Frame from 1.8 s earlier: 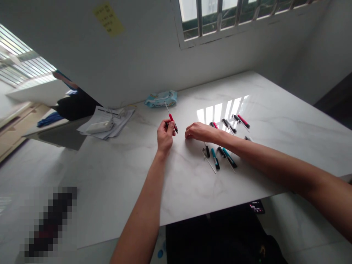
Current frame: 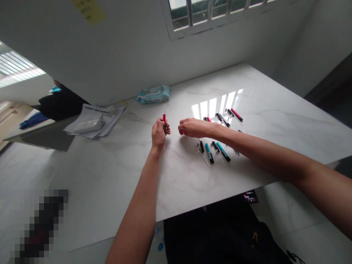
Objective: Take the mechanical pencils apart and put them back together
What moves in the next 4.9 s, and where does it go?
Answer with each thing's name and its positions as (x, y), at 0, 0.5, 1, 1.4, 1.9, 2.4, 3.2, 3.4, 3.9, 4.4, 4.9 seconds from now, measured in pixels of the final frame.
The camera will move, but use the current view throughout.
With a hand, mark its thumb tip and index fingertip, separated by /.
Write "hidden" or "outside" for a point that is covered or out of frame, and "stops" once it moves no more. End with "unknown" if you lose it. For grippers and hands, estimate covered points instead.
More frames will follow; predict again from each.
red pencil barrel: (164, 120) (166, 117) (172, 120) (173, 120) (174, 121) (175, 119) (169, 119) (174, 119) (172, 118) (168, 120) (170, 121)
black pencil grip: hidden hidden hidden hidden hidden hidden (172, 129) (178, 130) (180, 128) (183, 105) (182, 108)
left hand: (165, 118)/(166, 124) (166, 114)/(168, 125) (172, 117)/(173, 127) (173, 117)/(173, 128) (172, 115)/(176, 125) (172, 115)/(177, 125) (164, 114)/(176, 120) (170, 113)/(182, 119) (168, 115)/(178, 121) (172, 118)/(172, 119) (175, 120)/(175, 121)
right hand: (185, 131)/(182, 135) (179, 117)/(177, 113) (182, 103)/(183, 95) (180, 106)/(180, 100) (176, 119)/(174, 112) (172, 113)/(173, 112) (171, 127)/(173, 123) (175, 127)/(178, 126) (180, 128)/(180, 127) (183, 105)/(182, 104) (182, 108)/(180, 107)

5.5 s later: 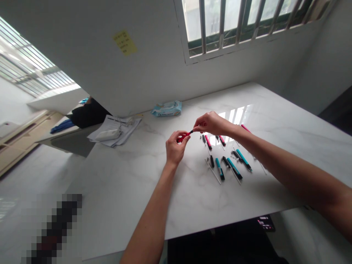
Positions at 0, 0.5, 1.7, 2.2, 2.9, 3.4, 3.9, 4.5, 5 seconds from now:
red pencil barrel: (184, 136) (184, 136) (184, 138) (185, 138) (186, 136) (187, 137) (175, 136) (166, 141) (161, 141)
black pencil grip: (191, 132) (192, 131) (193, 132) (194, 131) (194, 133) (194, 133) (182, 140) hidden hidden
left hand: (191, 135)/(189, 134) (191, 135)/(189, 134) (191, 136)/(189, 134) (192, 136)/(189, 134) (192, 136)/(189, 134) (191, 137)/(188, 135) (179, 138)/(182, 136) (168, 143)/(169, 141) (159, 146)/(163, 139)
right hand: (193, 131)/(193, 131) (193, 129)/(196, 132) (195, 129)/(195, 128) (194, 131)/(195, 129) (195, 130)/(196, 130) (196, 131)/(196, 131) (197, 136)/(192, 130) (204, 138)/(200, 133) (202, 139)/(199, 135)

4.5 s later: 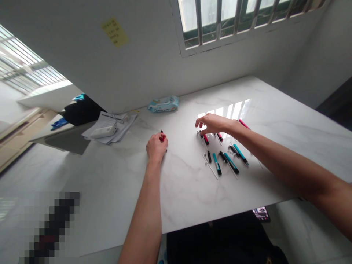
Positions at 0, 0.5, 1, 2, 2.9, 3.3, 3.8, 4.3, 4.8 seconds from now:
black pencil grip: (201, 135) (200, 135) (199, 132) hidden (186, 132) (186, 130) stops
left hand: (164, 139)/(166, 138) (155, 142)/(159, 136) (160, 136)/(161, 131) (171, 134)/(173, 130) (187, 134)/(185, 133) (186, 133)/(183, 132) stops
right hand: (201, 134)/(196, 129) (199, 135)/(195, 131) (200, 136)/(195, 131) (200, 132)/(197, 129) (197, 131)/(192, 131) (190, 130)/(188, 126) (188, 128)/(188, 128) (188, 127)/(189, 132) (186, 128)/(193, 136)

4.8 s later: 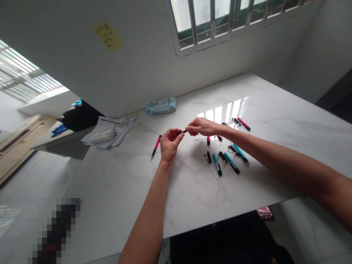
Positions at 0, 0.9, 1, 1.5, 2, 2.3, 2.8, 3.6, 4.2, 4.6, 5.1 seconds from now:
red pencil barrel: (208, 140) (208, 137) (207, 137) (203, 131) (196, 136) (192, 137) (186, 133) (189, 133) (190, 134) (191, 134) (184, 132)
black pencil grip: (184, 131) (179, 132) (178, 131) (181, 134) (184, 139) (184, 139) (179, 138) (182, 138) (183, 139) (183, 139) (177, 135)
left hand: (186, 133)/(181, 131) (179, 130)/(174, 130) (178, 128)/(174, 130) (183, 129)/(184, 133) (197, 136)/(195, 138) (197, 136)/(195, 138) (191, 133)/(188, 137) (193, 135)/(189, 138) (193, 136)/(189, 139) (194, 137)/(191, 139) (187, 130)/(184, 134)
right hand: (185, 129)/(192, 137) (210, 139)/(207, 139) (211, 138)/(208, 139) (204, 133)/(200, 136) (195, 133)/(194, 132) (190, 133)/(192, 130) (202, 137)/(200, 135) (194, 126)/(191, 125) (192, 127)/(189, 128) (191, 129)/(190, 129) (202, 132)/(200, 131)

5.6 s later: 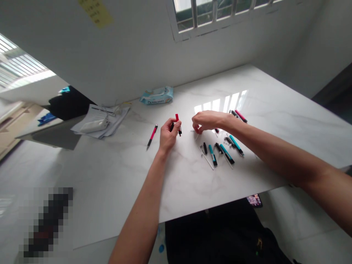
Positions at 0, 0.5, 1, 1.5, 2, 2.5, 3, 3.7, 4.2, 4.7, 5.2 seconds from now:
thin white pencil refill: hidden (180, 113) (184, 99) (185, 102) (179, 106) (173, 108) (178, 108) (182, 110) (184, 112) stops
small metal spring: (193, 131) (193, 131) (193, 131) (193, 131) (193, 131) (191, 130) (191, 127) (186, 124) (188, 107) (188, 104) (184, 110)
right hand: (201, 131)/(198, 135) (187, 116)/(183, 120) (179, 105)/(180, 111) (178, 110)/(179, 114) (179, 121)/(178, 117) (195, 129)/(191, 131) (196, 124)/(191, 127) (191, 124)/(185, 125) (188, 111)/(187, 108) (188, 106)/(188, 101) (184, 115)/(184, 108)

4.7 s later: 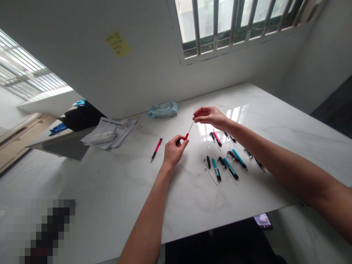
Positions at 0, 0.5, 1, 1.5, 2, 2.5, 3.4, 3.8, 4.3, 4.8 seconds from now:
red pencil barrel: (186, 137) (186, 136) (175, 131) (176, 132) (176, 131) (175, 133) (192, 140) (193, 142) (194, 142) (197, 142)
black pencil grip: (178, 142) (178, 142) (177, 140) (181, 139) (184, 137) (196, 127) (211, 131) (211, 132) (212, 131) (205, 139)
thin white pencil refill: (190, 128) (189, 128) (171, 120) (171, 122) (170, 121) (175, 122) (199, 135) (200, 137) (202, 137) hidden
left hand: (189, 140)/(186, 142) (191, 139)/(187, 141) (178, 130)/(178, 135) (179, 135)/(180, 137) (177, 132)/(180, 134) (178, 135)/(178, 139) (192, 142)/(188, 150) (193, 142)/(188, 151) (194, 142)/(189, 151) (199, 142)/(197, 149)
right hand: (193, 121)/(194, 116) (190, 129)/(190, 122) (187, 135)/(186, 133) (183, 141)/(183, 138) (187, 142)/(180, 136) (198, 132)/(190, 125) (215, 132)/(212, 130) (213, 133)/(211, 131) (214, 132)/(211, 131) (209, 138)/(205, 138)

